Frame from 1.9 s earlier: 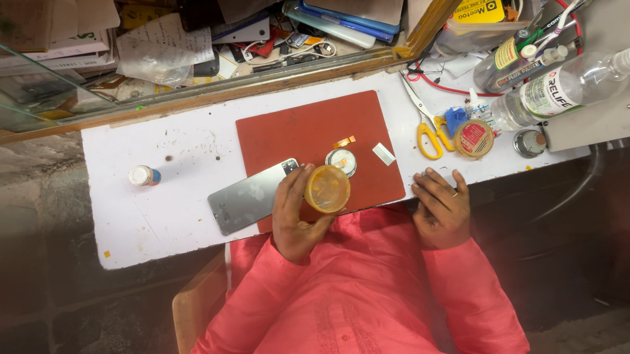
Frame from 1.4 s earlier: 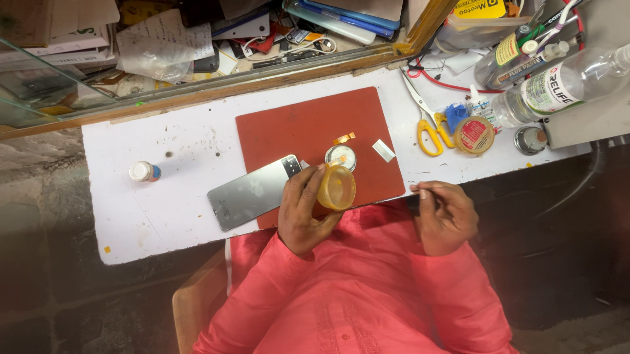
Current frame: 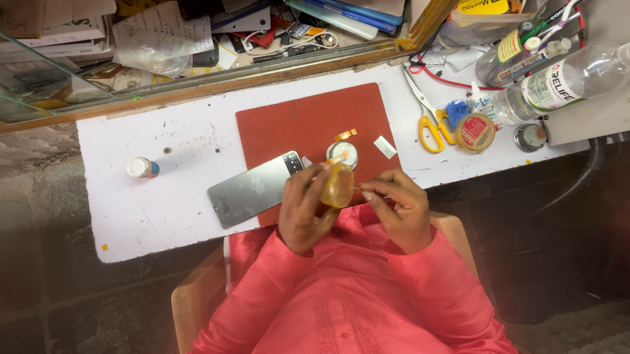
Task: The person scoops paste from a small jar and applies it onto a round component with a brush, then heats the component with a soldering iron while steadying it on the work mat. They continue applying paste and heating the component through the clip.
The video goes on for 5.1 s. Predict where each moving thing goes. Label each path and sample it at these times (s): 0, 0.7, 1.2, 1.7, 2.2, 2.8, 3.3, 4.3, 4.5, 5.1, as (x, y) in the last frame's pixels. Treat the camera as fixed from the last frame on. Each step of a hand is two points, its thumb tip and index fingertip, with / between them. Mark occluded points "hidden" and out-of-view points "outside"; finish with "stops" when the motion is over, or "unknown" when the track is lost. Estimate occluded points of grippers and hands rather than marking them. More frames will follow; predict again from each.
round yellow flux tub: (337, 185) (206, 139) stops
thin metal applicator blade: (356, 188) (372, 168) (374, 164) (363, 162) (355, 162) (352, 162) (351, 162) (351, 163) (351, 160) (365, 158)
left hand: (339, 203)/(330, 166) (231, 150)/(173, 130) (354, 299)/(368, 254) (330, 178)/(333, 158) (324, 177)/(337, 160) stops
right hand: (367, 195)/(365, 185) (378, 176)/(379, 164) (381, 171)/(383, 162) (370, 168)/(370, 161) (363, 170)/(365, 160) (359, 169)/(359, 159) (359, 171)/(358, 160) (360, 172)/(358, 162) (361, 169)/(359, 160) (373, 164)/(373, 155)

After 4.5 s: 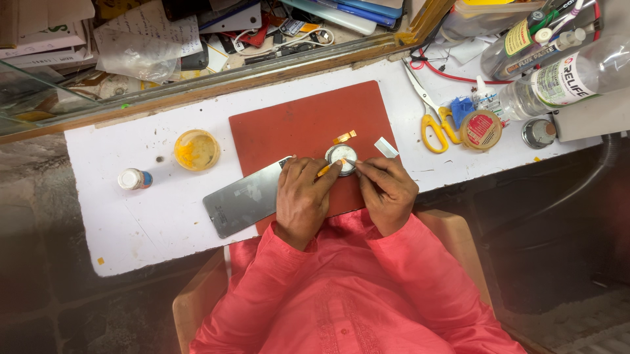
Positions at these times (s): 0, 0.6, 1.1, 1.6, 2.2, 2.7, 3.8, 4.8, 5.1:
thin metal applicator blade: (351, 162) (365, 160) (266, 120) (255, 114) (257, 115) (320, 111) (356, 162) stops
right hand: (361, 171)/(360, 162) (374, 166)/(374, 157) (275, 116)/(271, 111) (261, 111)/(257, 107) (264, 109)/(259, 106) (334, 111)/(328, 105) (365, 168)/(365, 161) stops

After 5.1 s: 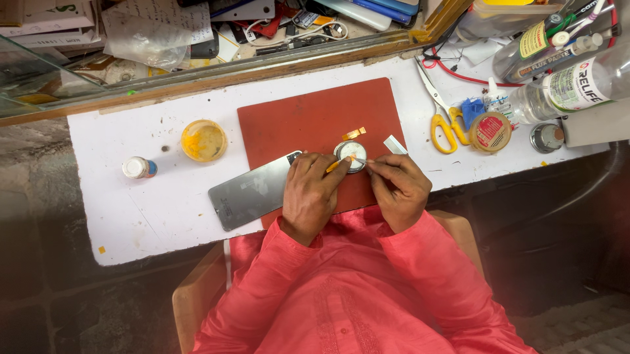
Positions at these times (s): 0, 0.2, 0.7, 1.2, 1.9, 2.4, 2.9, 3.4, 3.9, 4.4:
small blue-labelled solder paste jar: (146, 168) (146, 168) (146, 168) (146, 168) (146, 168) (146, 168) (146, 168) (146, 168) (146, 168) (241, 214)
small white jar cap: (133, 167) (133, 167) (133, 167) (133, 167) (133, 167) (133, 167) (133, 167) (133, 167) (133, 167) (238, 211)
thin metal applicator blade: (362, 162) (362, 159) (361, 160) (363, 162) (361, 160) (372, 159) (380, 153) (391, 152) (404, 149) (386, 165)
left hand: (333, 175)/(347, 158) (333, 175)/(347, 158) (333, 174)/(347, 159) (332, 175)/(346, 159) (333, 175)/(346, 158) (333, 174)/(346, 158) (349, 176)/(351, 152) (344, 177)/(339, 149) (182, 174)/(98, 165) (259, 203)/(230, 192)
right hand: (371, 168)/(371, 160) (373, 166)/(372, 158) (371, 167)/(370, 159) (374, 167)/(372, 160) (373, 169)/(373, 161) (381, 166)/(382, 161) (389, 162)/(391, 158) (395, 157)/(398, 153) (412, 155)/(420, 152) (393, 178)/(392, 168)

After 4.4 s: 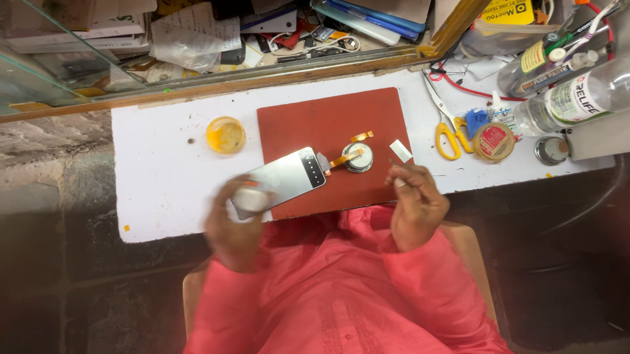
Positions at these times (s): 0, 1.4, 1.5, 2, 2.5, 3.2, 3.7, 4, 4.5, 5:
small blue-labelled solder paste jar: (252, 202) (342, 211) (339, 212) (318, 218) (322, 203) (316, 206) (322, 208) (321, 205) (320, 200) (325, 206)
small white jar cap: (250, 199) (356, 210) (354, 213) (416, 142) (419, 108) stops
thin metal applicator blade: (391, 167) (355, 190) (350, 192) (395, 148) (434, 108) (337, 209) (335, 212) (344, 202) stops
left hand: (269, 196)/(244, 182) (335, 219)/(342, 201) (338, 214)/(345, 202) (299, 190)/(323, 214) (308, 203)/(320, 190) (294, 193)/(323, 192) (307, 200)/(326, 195) (309, 202)/(323, 190) (308, 196)/(322, 185) (323, 204)/(327, 190)
right hand: (397, 180)/(396, 170) (347, 226)/(359, 197) (344, 230)/(355, 198) (410, 148)/(425, 131) (432, 119)/(436, 110) (349, 215)/(350, 207) (341, 217)/(337, 207) (358, 201)/(351, 198) (357, 204)/(355, 197) (347, 212)/(341, 201)

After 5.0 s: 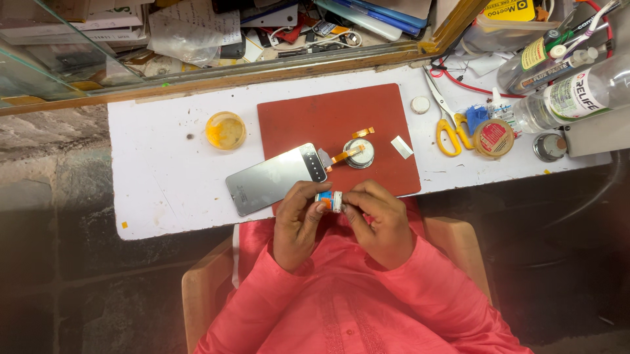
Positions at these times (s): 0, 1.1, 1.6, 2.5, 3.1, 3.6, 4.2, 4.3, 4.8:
small blue-labelled solder paste jar: (329, 202) (175, 150) (166, 154) (166, 154) (156, 139) (160, 130) stops
thin metal applicator blade: (344, 200) (377, 168) (379, 157) (380, 157) (380, 157) (378, 155) (371, 157) stops
left hand: (325, 200)/(329, 186) (186, 158)/(161, 146) (192, 156)/(157, 139) (193, 169)/(130, 165) (163, 141)/(152, 132) (315, 190)/(306, 165) (336, 171)/(354, 153) stops
right hand: (348, 208)/(342, 198) (385, 174)/(387, 167) (385, 166)/(388, 158) (386, 165)/(390, 158) (387, 166)/(390, 159) (383, 166)/(386, 160) (377, 165)/(380, 158) stops

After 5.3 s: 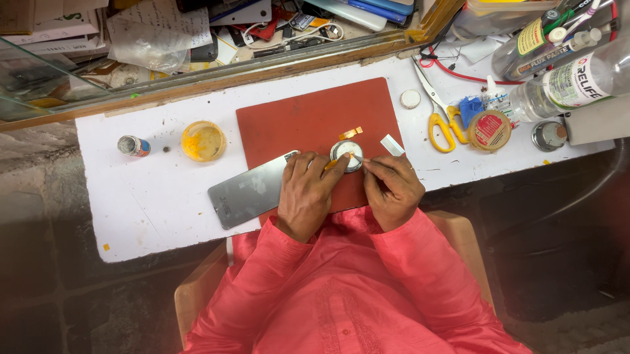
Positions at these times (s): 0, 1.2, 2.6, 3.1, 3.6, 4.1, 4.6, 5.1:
thin metal applicator blade: (358, 158) (361, 159) (360, 156) (361, 155) (364, 156) (361, 157) (360, 158) (372, 153)
right hand: (370, 167)/(367, 160) (370, 166)/(369, 159) (371, 159)/(372, 154) (372, 163)/(371, 157) (375, 165)/(375, 159) (371, 164)/(372, 157) (370, 169)/(368, 161) (380, 166)/(380, 159)

